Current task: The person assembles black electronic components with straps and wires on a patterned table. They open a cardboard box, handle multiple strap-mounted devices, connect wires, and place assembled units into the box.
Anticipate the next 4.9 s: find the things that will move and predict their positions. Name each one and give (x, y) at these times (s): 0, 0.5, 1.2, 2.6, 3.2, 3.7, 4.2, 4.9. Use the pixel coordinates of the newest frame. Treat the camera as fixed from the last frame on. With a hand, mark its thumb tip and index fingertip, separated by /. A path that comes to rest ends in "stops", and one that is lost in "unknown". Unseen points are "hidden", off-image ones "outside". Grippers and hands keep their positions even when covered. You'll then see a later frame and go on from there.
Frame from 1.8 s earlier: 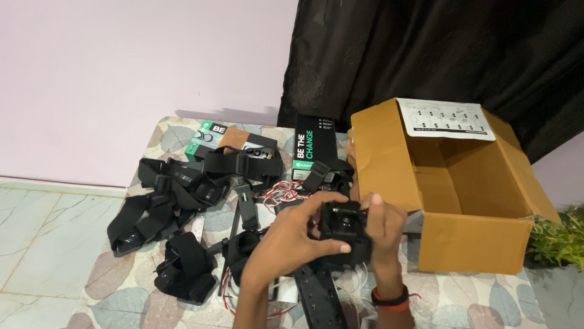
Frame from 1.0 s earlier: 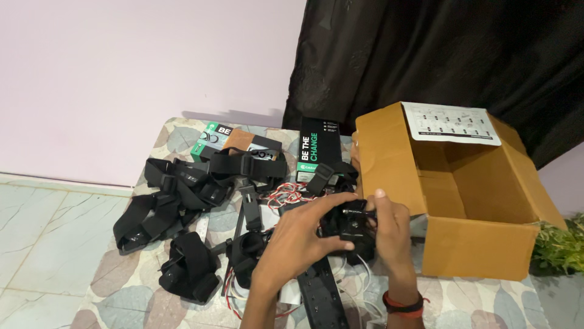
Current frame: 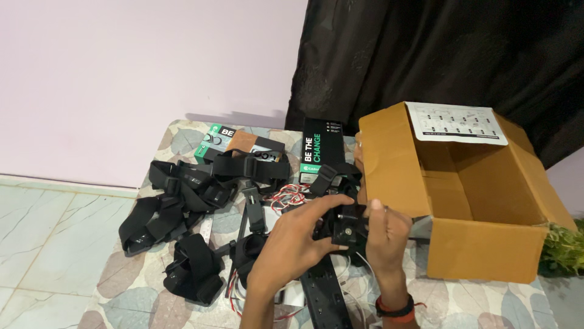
black head strap with camera mount: (348, 230) (323, 188) (343, 198) (333, 191) (330, 189) (339, 191) (367, 184) (468, 182)
left hand: (346, 248)/(350, 199) (319, 197)/(298, 156) (340, 208)/(318, 170) (335, 199)/(312, 169) (329, 194)/(310, 172) (338, 200)/(312, 158) (366, 198)/(334, 159) (447, 198)/(446, 167)
right hand: (376, 201)/(367, 217) (381, 192)/(361, 203) (389, 210)/(372, 204) (379, 204)/(361, 203) (373, 203)/(357, 203) (370, 195)/(363, 173) (378, 206)/(383, 176) (459, 198)/(485, 173)

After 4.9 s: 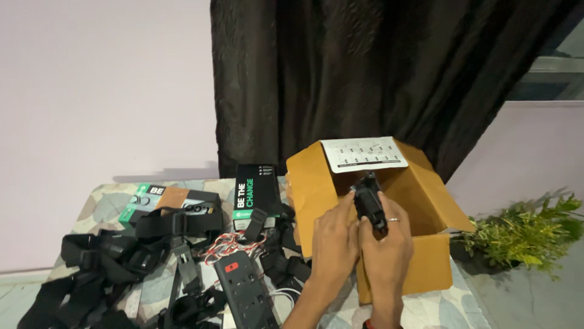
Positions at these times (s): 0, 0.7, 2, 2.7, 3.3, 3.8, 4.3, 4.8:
black head strap with phone clamp: (193, 308) (193, 308) (191, 320) (258, 251) (242, 249) (262, 263) (267, 260) (274, 259)
left hand: (356, 222)/(350, 194) (328, 253)/(327, 238) (176, 260)/(182, 243) (212, 237)/(200, 204) (199, 248)/(157, 203) (208, 243)/(197, 205) (224, 257)/(241, 221) (267, 298)/(251, 227)
right hand: (365, 220)/(381, 194) (349, 226)/(356, 212) outside/(201, 311) (272, 265)/(274, 235) (241, 286)/(268, 214) (276, 264)/(269, 247) (276, 264)/(285, 241) (284, 259)/(283, 235)

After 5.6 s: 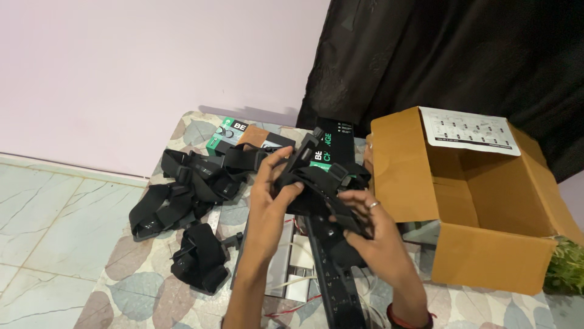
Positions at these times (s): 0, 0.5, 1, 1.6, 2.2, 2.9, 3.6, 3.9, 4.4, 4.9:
black head strap with phone clamp: (319, 196) (353, 210) (391, 225) (337, 197) (335, 190) (344, 190) (364, 200) (380, 204) (374, 201) (371, 199)
left hand: (298, 186)/(293, 151) (306, 184)/(312, 172) (353, 242)/(356, 230) (306, 177)/(310, 168) (294, 173)/(299, 171) (308, 189)/(310, 183) (327, 198)/(334, 193) (348, 207)/(349, 200) (365, 217)/(348, 199) (349, 222)/(346, 180)
right hand: (346, 233)/(342, 197) (395, 218)/(401, 187) (435, 217)/(446, 186) (362, 210)/(369, 185) (352, 218)/(361, 211) (361, 229)/(367, 196) (380, 217)/(388, 184) (382, 210)/(403, 216) (381, 210)/(399, 213) (373, 220)/(404, 186)

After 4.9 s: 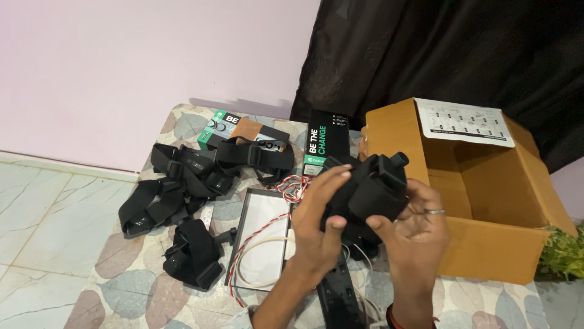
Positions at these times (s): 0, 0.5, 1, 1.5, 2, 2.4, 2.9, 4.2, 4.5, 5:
black head strap with phone clamp: (368, 194) (379, 197) (353, 195) (344, 208) (364, 231) (366, 230) (343, 224) (328, 204) (342, 213) (351, 229)
left hand: (346, 218)/(342, 175) (375, 218)/(347, 184) (352, 200)/(342, 171) (345, 233)/(338, 182) (349, 261)/(356, 226) (360, 260)/(362, 220) (343, 254)/(334, 210) (331, 208)/(319, 180) (353, 225)/(332, 188) (357, 228)/(343, 196)
right hand: (369, 215)/(401, 180) (373, 206)/(401, 212) (360, 215)/(379, 204) (392, 208)/(398, 197) (420, 225)/(406, 215) (425, 212)/(404, 223) (396, 217)/(382, 217) (372, 203)/(379, 193) (395, 200)/(385, 206) (406, 225)/(393, 231)

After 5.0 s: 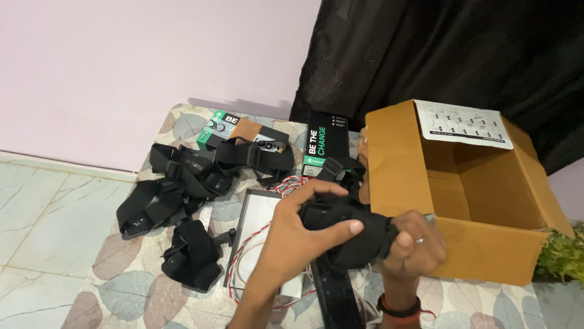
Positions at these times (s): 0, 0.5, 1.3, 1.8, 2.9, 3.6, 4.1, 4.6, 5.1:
black head strap with phone clamp: (351, 230) (346, 224) (352, 222) (350, 217) (345, 222) (360, 224) (355, 225) (326, 183) (328, 187)
left hand: (358, 229)/(344, 197) (352, 214)/(337, 190) (367, 237)/(353, 205) (365, 229)/(351, 194) (358, 217)/(341, 187) (376, 240)/(355, 198) (366, 243)/(352, 194) (309, 173)/(319, 163) (313, 174)/(325, 164)
right hand: (406, 227)/(394, 232) (399, 212)/(388, 215) (382, 191)/(369, 211) (389, 192)/(373, 214) (399, 206)/(385, 217) (412, 208)/(393, 215) (403, 192)/(390, 218) (363, 198)/(360, 198) (343, 216)/(352, 209)

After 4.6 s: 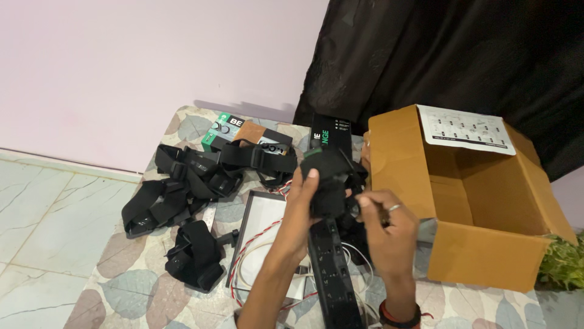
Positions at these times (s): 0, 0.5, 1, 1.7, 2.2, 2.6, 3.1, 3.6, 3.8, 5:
black head strap with phone clamp: (328, 185) (329, 188) (354, 197) (350, 196) (339, 178) (364, 177) (477, 176) (487, 179) (491, 186) (451, 197)
left hand: (312, 174)/(321, 165) (316, 175)/(327, 166) (359, 202)/(335, 172) (353, 196)/(332, 166) (339, 187)/(325, 154) (360, 191)/(341, 154) (459, 185)/(446, 159) (468, 182)/(460, 155) (471, 188)/(465, 160) (364, 246)/(369, 226)
right hand: (365, 200)/(361, 200) (345, 217)/(354, 210) (385, 227)/(376, 233) (383, 219)/(369, 224) (349, 202)/(382, 168) (359, 202)/(392, 159) (464, 207)/(520, 174) (481, 201)/(514, 179) (483, 205)/(516, 186) (375, 208)/(374, 187)

